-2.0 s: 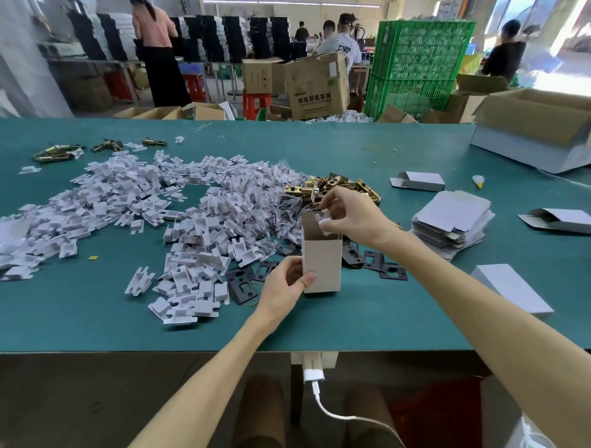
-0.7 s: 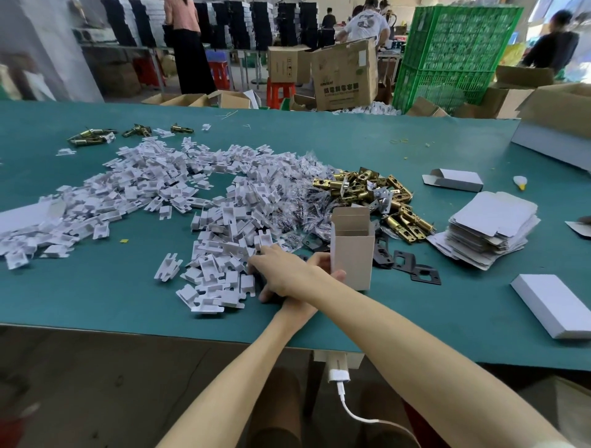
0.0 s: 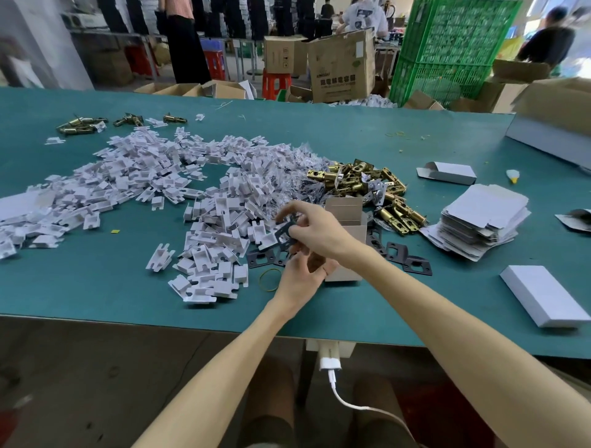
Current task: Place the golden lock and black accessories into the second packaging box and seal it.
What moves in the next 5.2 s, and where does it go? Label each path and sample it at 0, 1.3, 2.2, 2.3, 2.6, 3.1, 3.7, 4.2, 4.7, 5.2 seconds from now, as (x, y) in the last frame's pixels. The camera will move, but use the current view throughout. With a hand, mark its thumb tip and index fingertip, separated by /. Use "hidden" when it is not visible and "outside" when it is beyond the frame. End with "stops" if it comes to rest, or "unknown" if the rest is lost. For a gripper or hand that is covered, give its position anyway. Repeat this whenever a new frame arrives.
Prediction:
small white packaging box: (346, 236) (345, 250) (348, 235) (347, 232) (348, 235) (347, 232) (348, 234) (346, 251) stops
black strike plate: (285, 229) (339, 218) hidden hidden hidden hidden hidden hidden hidden hidden
small clear bag of screws: hidden hidden hidden hidden hidden (282, 226) (284, 226) (334, 202) hidden hidden
left hand: (333, 261)/(326, 249) (336, 261)/(330, 249) (321, 267)/(320, 267) (320, 268)/(318, 268) (316, 268)/(321, 266) (329, 262)/(328, 257) (334, 261)/(330, 254) (337, 262)/(330, 249) stops
right hand: (296, 229)/(282, 224) (351, 209)/(342, 212) (293, 225)/(283, 230) (291, 227)/(283, 232) (291, 231)/(284, 221) (297, 219)/(288, 219) (289, 218)/(286, 219) (328, 190)/(334, 186) (340, 218)/(340, 217) (346, 218)/(348, 213)

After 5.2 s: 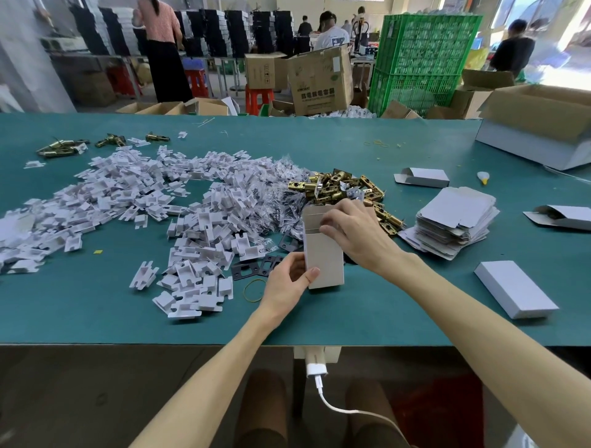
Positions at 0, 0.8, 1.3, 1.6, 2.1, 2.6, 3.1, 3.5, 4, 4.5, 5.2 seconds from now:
small white packaging box: (324, 258) (328, 261) (339, 269) (340, 271) (339, 273) (341, 279) (342, 281) (341, 285) (338, 287) (335, 285) (355, 283)
left hand: (319, 267)/(311, 256) (304, 256)/(299, 227) (308, 263)/(312, 244) (314, 250)/(316, 249) (316, 250)/(327, 239) (317, 249)/(325, 244) (331, 261)/(331, 246) (327, 255)/(332, 246) (325, 259)/(332, 249) (323, 261)/(320, 234) (329, 282)/(323, 254)
right hand: (324, 226)/(326, 221) (335, 255)/(339, 233) (336, 270)/(341, 248) (338, 270)/(341, 251) (337, 271)/(341, 249) (336, 270)/(353, 248) (334, 269)/(337, 244) (339, 254)/(331, 248) (339, 266)/(331, 238) (337, 271)/(330, 243) (358, 262)/(365, 244)

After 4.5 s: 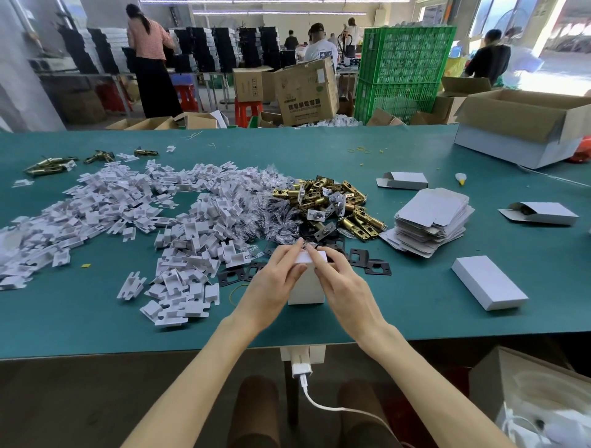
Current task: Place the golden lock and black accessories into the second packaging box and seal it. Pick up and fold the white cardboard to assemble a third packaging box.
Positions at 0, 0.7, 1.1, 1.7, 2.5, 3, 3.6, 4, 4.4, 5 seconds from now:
small white packaging box: (307, 283) (327, 281) (324, 278) (338, 277) (448, 285) (485, 280) stops
white cardboard box blank: (432, 207) (432, 207) (432, 207) (432, 207) (432, 207) (432, 207) (435, 205) (400, 201) (336, 277) (334, 288)
small white packaging box: (489, 282) (489, 282) (489, 282) (489, 282) (489, 282) (517, 273) stops
left hand: (303, 264)/(301, 238) (312, 284)/(306, 257) (305, 284)/(304, 261) (295, 287)/(308, 274) (300, 295)/(315, 289) (299, 295)/(316, 291) (298, 294)/(315, 292) (301, 290)/(312, 278) (329, 294)/(316, 228) (328, 317)/(326, 249)
right hand: (318, 273)/(310, 246) (339, 264)/(345, 246) (311, 283)/(341, 249) (325, 295)/(345, 255) (391, 288)/(398, 263) (429, 283)/(428, 270) (429, 233)/(424, 228) (427, 198)/(425, 214) (362, 266)/(356, 259) (343, 286)/(348, 267)

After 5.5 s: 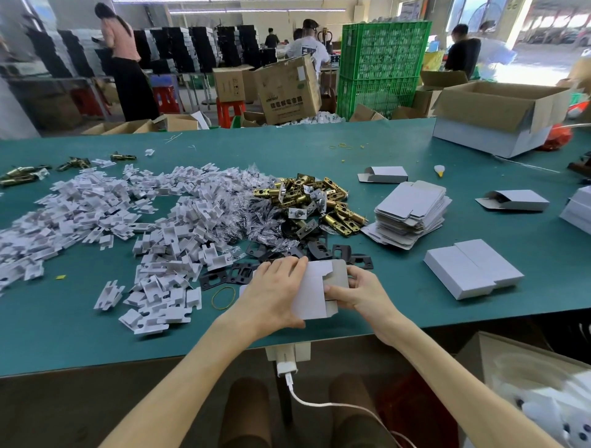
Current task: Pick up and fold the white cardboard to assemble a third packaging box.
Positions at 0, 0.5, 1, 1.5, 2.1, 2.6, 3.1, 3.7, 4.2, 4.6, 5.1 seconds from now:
white cardboard box blank: (312, 289) (312, 290) (311, 283) (302, 289) (295, 285) (298, 288) (299, 287) (301, 298) (299, 312) stops
left hand: (308, 319)/(305, 250) (307, 316)/(307, 255) (312, 307)/(309, 259) (307, 275)/(303, 276) (288, 273)/(288, 275) (288, 274)/(288, 294) (281, 271)/(291, 284) (291, 272)/(288, 251) (287, 277)/(289, 272) (287, 278)/(296, 272) (285, 280)/(295, 276)
right hand: (321, 288)/(327, 270) (321, 288)/(323, 276) (330, 281)/(327, 276) (318, 266)/(312, 274) (315, 283)/(313, 283) (320, 277)/(315, 284) (323, 273)/(325, 260) (318, 276)/(322, 253) (312, 284)/(311, 271) stops

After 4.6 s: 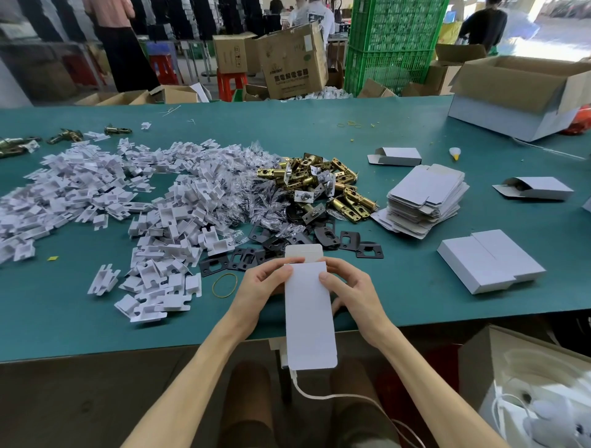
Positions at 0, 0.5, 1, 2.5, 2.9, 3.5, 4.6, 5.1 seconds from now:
white cardboard box blank: (308, 307) (308, 308) (312, 310) (319, 274) (319, 276) (311, 261) (318, 270) (318, 268)
left hand: (293, 267)/(302, 260) (290, 269)/(300, 265) (293, 269)/(305, 263) (273, 255)/(278, 258) (276, 257)/(282, 251) (267, 256)/(277, 252) (275, 262)/(280, 248) (283, 268)/(276, 240)
right hand: (323, 273)/(317, 261) (320, 273)/(313, 262) (324, 269)/(314, 265) (334, 263)/(338, 257) (336, 264)/(335, 259) (336, 263)/(332, 255) (337, 266)/(329, 266) (336, 266)/(328, 268)

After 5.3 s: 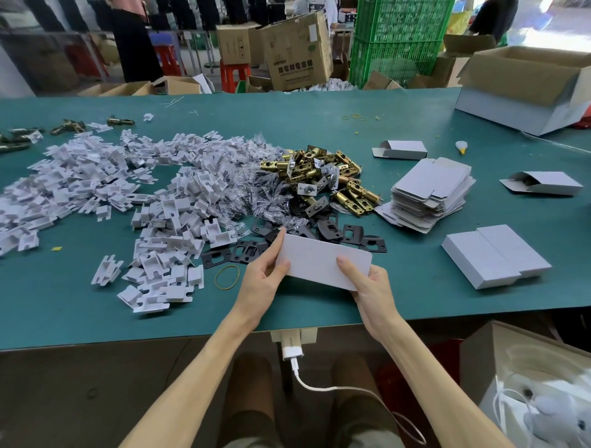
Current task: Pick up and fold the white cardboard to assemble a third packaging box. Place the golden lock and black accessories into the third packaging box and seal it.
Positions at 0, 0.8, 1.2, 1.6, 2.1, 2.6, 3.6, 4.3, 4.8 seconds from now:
white cardboard box blank: (322, 261) (312, 262) (323, 254) (281, 236) (287, 236) (287, 237) (296, 247) (295, 247) (285, 241)
golden lock latch: hidden hidden hidden hidden hidden (325, 180) (292, 206) hidden hidden
left hand: (287, 262)/(283, 233) (268, 244)/(285, 245) (302, 255)/(308, 252) (282, 252)/(275, 245) (282, 250)/(278, 244) (283, 248)/(278, 243) (291, 255)/(285, 243) (291, 256)/(285, 245) (277, 247)/(274, 243)
right hand: (339, 259)/(331, 261) (321, 271)/(333, 234) (319, 265)/(325, 250) (317, 203)/(325, 201) (304, 203)/(319, 203) (315, 186)/(316, 189) (290, 222)/(301, 213) (300, 207)/(304, 216) (327, 190)/(324, 191)

